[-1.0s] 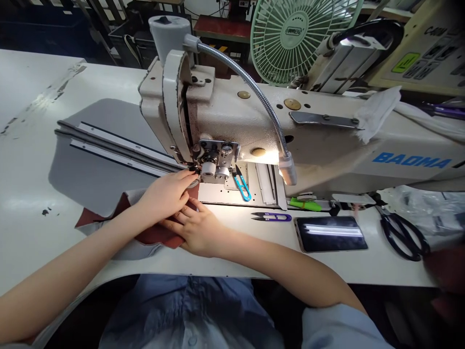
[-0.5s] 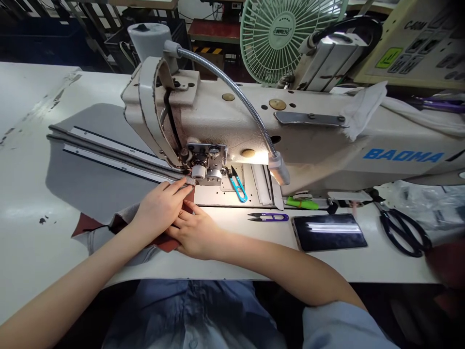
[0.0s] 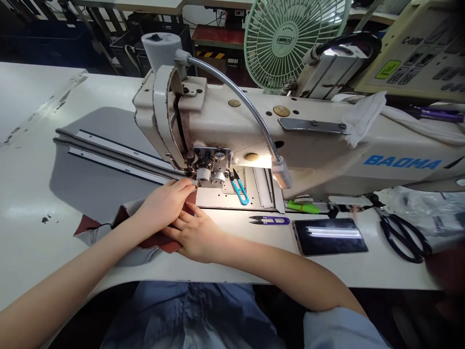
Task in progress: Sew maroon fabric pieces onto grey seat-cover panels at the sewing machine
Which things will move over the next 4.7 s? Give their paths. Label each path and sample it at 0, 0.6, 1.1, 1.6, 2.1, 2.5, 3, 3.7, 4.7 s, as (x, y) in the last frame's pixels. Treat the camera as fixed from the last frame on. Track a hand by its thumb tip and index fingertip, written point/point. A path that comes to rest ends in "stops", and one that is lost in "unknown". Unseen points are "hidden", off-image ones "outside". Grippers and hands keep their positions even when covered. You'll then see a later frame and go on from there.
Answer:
grey seat-cover panel with maroon fabric piece: (120, 180) (120, 172) (123, 171) (113, 171) (111, 160) (119, 154) (123, 144) (127, 133) (125, 132)
left hand: (184, 196)/(193, 189) (186, 189)/(187, 192) (191, 183)/(189, 189) (169, 205)/(178, 199) (173, 215)/(187, 207) (175, 203)/(187, 199) (182, 192)/(190, 197) (182, 179)/(188, 187) (185, 172)/(188, 178)
right hand: (170, 247)/(159, 227) (174, 230)/(166, 217) (172, 218)/(175, 215) (178, 248)/(163, 236) (167, 253)/(169, 226) (174, 238)/(173, 217) (169, 235)/(175, 208) (168, 217)/(174, 195) (175, 208)/(173, 189)

